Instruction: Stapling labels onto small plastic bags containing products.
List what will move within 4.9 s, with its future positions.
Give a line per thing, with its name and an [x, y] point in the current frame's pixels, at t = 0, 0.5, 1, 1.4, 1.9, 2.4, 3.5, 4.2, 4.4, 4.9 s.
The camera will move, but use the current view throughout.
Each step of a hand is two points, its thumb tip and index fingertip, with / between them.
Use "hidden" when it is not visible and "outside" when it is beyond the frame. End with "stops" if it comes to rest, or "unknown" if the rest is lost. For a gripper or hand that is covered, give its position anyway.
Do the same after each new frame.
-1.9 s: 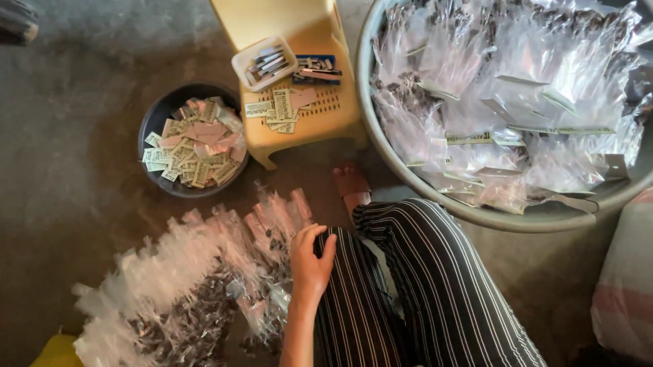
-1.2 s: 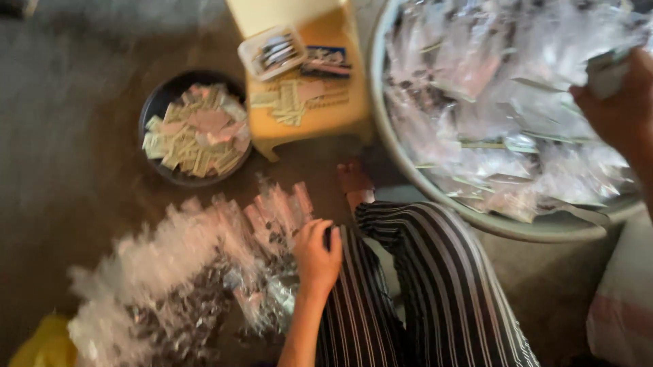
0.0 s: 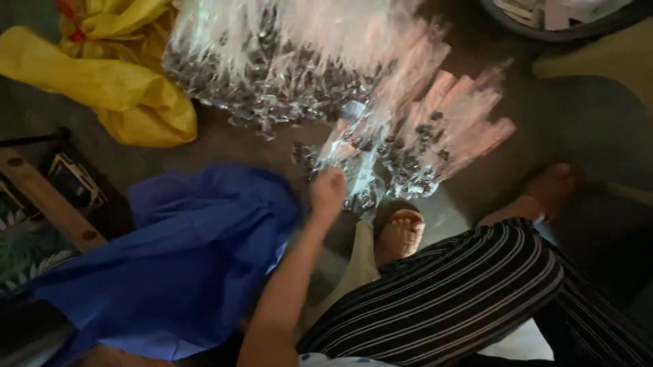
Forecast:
bunch of small clear product bags: hidden [376, 107] [494, 58] outside outside outside hidden [647, 212] outside outside
small clear product bag: hidden hidden hidden hidden hidden hidden hidden [494, 79] [587, 44] outside
left hand: [343, 174]/[343, 175] [386, 104]/[378, 95] [455, 72]/[451, 79] outside unknown

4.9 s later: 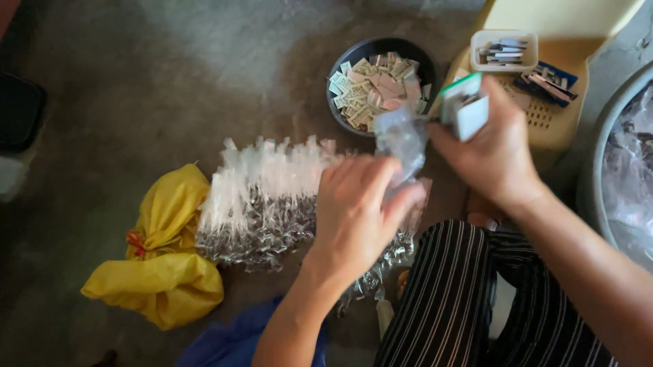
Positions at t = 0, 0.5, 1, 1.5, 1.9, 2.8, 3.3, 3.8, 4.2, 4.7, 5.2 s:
green and white stapler: [465, 107] [501, 112] [527, 92] [509, 101] [524, 143] [495, 124] [490, 115] [503, 151] [490, 138] [471, 100] [477, 114]
pale green paper label strip: [408, 120] [426, 141] [437, 141] [404, 141] [463, 125] [439, 140] [431, 122] [426, 168] [404, 161] [423, 166] [420, 156]
bunch of small clear product bags: [410, 143] [410, 177] [428, 173] [409, 184] [447, 149] [442, 160] [417, 144] [422, 203] [415, 197] [433, 201] [428, 191]
small clear product bag: hidden hidden hidden hidden hidden [373, 130] [424, 122] hidden hidden hidden hidden
left hand: [414, 180]/[396, 171] [393, 168]/[405, 156] [422, 154]/[410, 146] [399, 153]/[393, 140] [406, 141]/[407, 126] [375, 146]/[365, 144] [445, 176]/[423, 160] [433, 176]/[435, 163] [417, 171]/[405, 157] [431, 178]/[413, 157] [409, 168]/[401, 166]
right hand: [429, 128]/[451, 106] [443, 150]/[459, 126] [483, 83]/[486, 81] [504, 74]/[496, 84] [497, 136]/[501, 125] [466, 142]/[479, 124] [441, 136]/[455, 123] [447, 172]/[470, 146] [442, 161]/[461, 139] [442, 87]/[453, 110] [516, 67]/[472, 73]

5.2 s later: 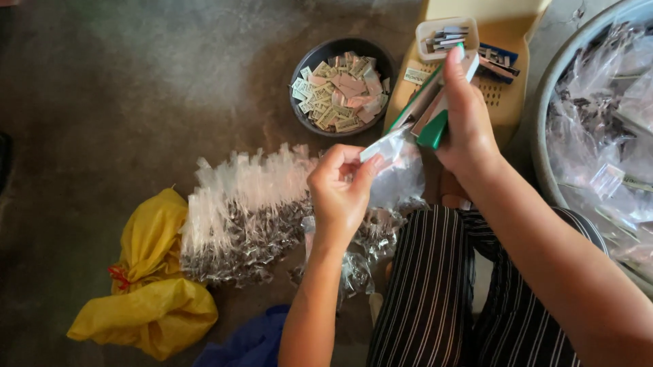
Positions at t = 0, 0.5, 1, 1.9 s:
green and white stapler: [434, 100] [408, 99] [476, 72] [425, 128]
pale green paper label strip: [386, 146] [381, 157] [367, 152] [380, 148]
bunch of small clear product bags: [398, 178] [395, 179] [375, 184] [387, 178]
left hand: [377, 159]/[369, 158] [381, 157]/[373, 154] [360, 164]/[349, 164] [369, 159]/[358, 144]
right hand: [459, 52]/[424, 62] [388, 94]/[399, 112] [443, 77]/[441, 83] [404, 151]/[414, 134]

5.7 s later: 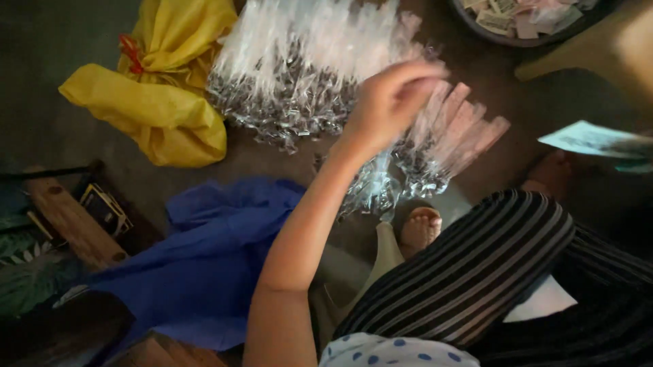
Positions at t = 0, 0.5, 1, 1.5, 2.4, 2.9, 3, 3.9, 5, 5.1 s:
pale green paper label strip: hidden hidden hidden [634, 119] [621, 156] [623, 181] [624, 183] [648, 212] [567, 141] [549, 140]
bunch of small clear product bags: hidden [362, 149] [407, 107] [604, 135] [633, 192] [596, 213] [592, 215] [608, 236] [539, 173] [521, 169]
left hand: [432, 93]/[439, 80] [357, 160]/[357, 158] [406, 100]/[404, 89] [599, 123]/[600, 92] [643, 238]/outside [615, 308]/outside [606, 275]/outside [652, 257]/outside [549, 153]/[546, 134] [531, 174]/[542, 143]

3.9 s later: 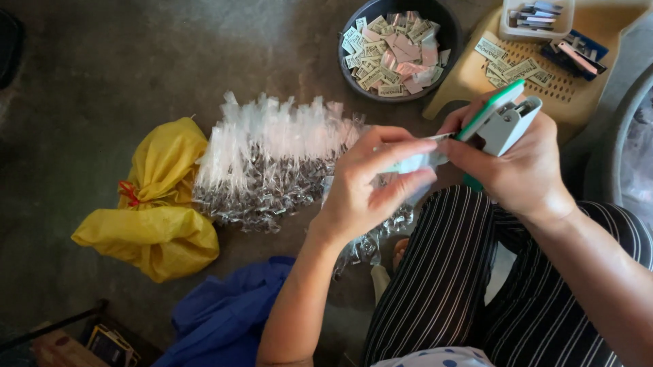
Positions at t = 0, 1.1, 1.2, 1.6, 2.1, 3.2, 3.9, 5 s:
green and white stapler: [500, 120] [477, 112] [479, 128] [499, 141] [524, 158] [504, 161] [503, 159] [540, 122]
pale green paper label strip: [420, 155] [396, 140] [405, 146] [432, 154] [462, 163] [437, 172] [437, 167] [446, 151]
bunch of small clear product bags: [413, 175] [394, 163] [400, 170] [425, 169] [453, 168] [440, 182] [438, 176] [422, 189]
small clear product bag: hidden hidden hidden [318, 212] [333, 179] hidden hidden hidden
left hand: [426, 174]/[426, 145] [394, 150]/[387, 141] [394, 166]/[390, 147] [330, 217]/[325, 216] [324, 182]/[317, 180] [327, 170]/[306, 165] [322, 142]/[314, 137] [419, 183]/[423, 163]
right hand: [446, 149]/[460, 127] [442, 129]/[444, 113] [455, 157]/[457, 146] unknown

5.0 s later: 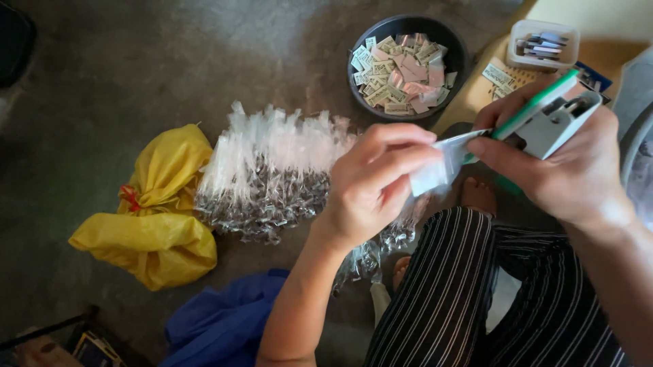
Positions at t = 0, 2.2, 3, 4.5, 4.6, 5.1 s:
green and white stapler: [544, 117] [560, 164] [545, 145] [526, 161] [573, 142] [514, 108]
pale green paper label strip: [457, 141] [482, 167] [429, 159] [428, 179] [427, 177] [440, 169]
bunch of small clear product bags: [434, 175] [472, 189] [455, 175] [444, 214] [434, 213] [448, 200]
small clear product bag: hidden [376, 170] [468, 146] hidden hidden hidden
left hand: [432, 167]/[436, 146] [372, 186]/[360, 175] [473, 178]/[445, 95] [436, 187]/[424, 174] [434, 180]/[421, 170] [440, 179]/[428, 166]
right hand: [475, 147]/[499, 119] [529, 180]/[542, 168] [477, 166]/[501, 141] [479, 175]/[497, 155] [501, 146]/[520, 130] [491, 92]/[496, 120]

